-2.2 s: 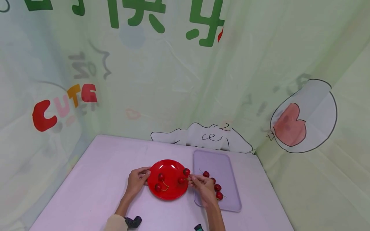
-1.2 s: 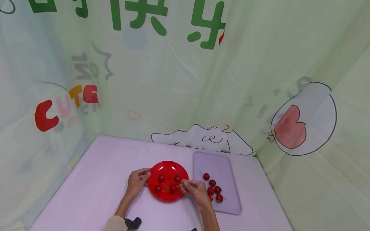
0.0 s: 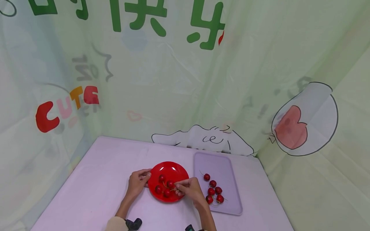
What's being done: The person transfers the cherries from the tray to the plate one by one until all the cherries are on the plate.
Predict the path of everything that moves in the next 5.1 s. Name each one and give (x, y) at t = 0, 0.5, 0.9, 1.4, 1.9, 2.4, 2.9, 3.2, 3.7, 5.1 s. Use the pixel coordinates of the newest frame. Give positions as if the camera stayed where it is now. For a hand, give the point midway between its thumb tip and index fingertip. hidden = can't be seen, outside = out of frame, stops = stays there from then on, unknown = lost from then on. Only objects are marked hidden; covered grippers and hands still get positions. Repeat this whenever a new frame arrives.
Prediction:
right hand: (185, 184) (184, 183) (182, 182) (181, 182) (182, 182) (185, 182) (190, 180) (193, 180) (200, 179) (216, 182)

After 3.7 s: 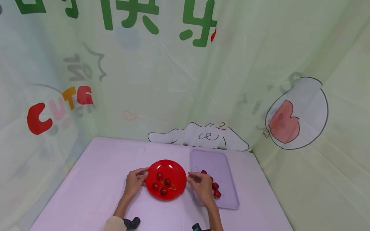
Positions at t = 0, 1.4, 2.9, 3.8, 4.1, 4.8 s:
right hand: (197, 175) (212, 178) (228, 186) (229, 193) (228, 195) (225, 196)

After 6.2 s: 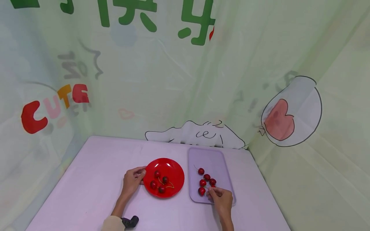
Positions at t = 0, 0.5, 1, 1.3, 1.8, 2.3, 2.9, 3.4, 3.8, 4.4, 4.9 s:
pair of red cherries on joined stems: (202, 187) (202, 187) (201, 186) (201, 185) (201, 184) (201, 183) (200, 183) (197, 183) stops

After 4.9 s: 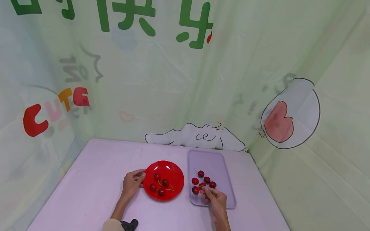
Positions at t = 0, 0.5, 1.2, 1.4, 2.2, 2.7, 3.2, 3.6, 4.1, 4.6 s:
pair of red cherries on joined stems: (195, 185) (193, 185) (186, 185) (185, 184) (178, 185) (175, 185) (175, 186) (173, 186) stops
right hand: (212, 187) (210, 186) (203, 185) (201, 185) (195, 184) (193, 184) (191, 184) (190, 184) (187, 185) (186, 185)

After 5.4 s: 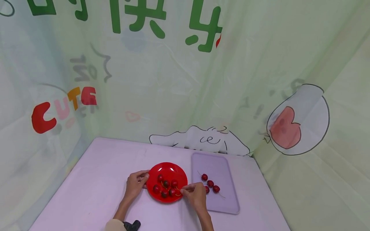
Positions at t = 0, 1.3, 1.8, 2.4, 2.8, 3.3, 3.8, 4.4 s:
right hand: (191, 188) (215, 186) (224, 187) (232, 186) (235, 189) (235, 193) (234, 194) (233, 194)

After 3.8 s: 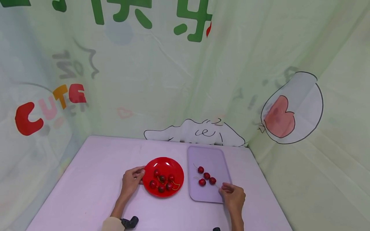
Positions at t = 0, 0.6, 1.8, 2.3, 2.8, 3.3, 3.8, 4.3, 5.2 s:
single red cherry with stem: (213, 181) (213, 181) (214, 180) (212, 181) (211, 183) (210, 182) (208, 181) (206, 180) (197, 178)
right hand: (230, 186) (229, 186) (228, 183) (228, 182) (228, 181) (226, 180) (225, 180) (223, 178) (214, 176)

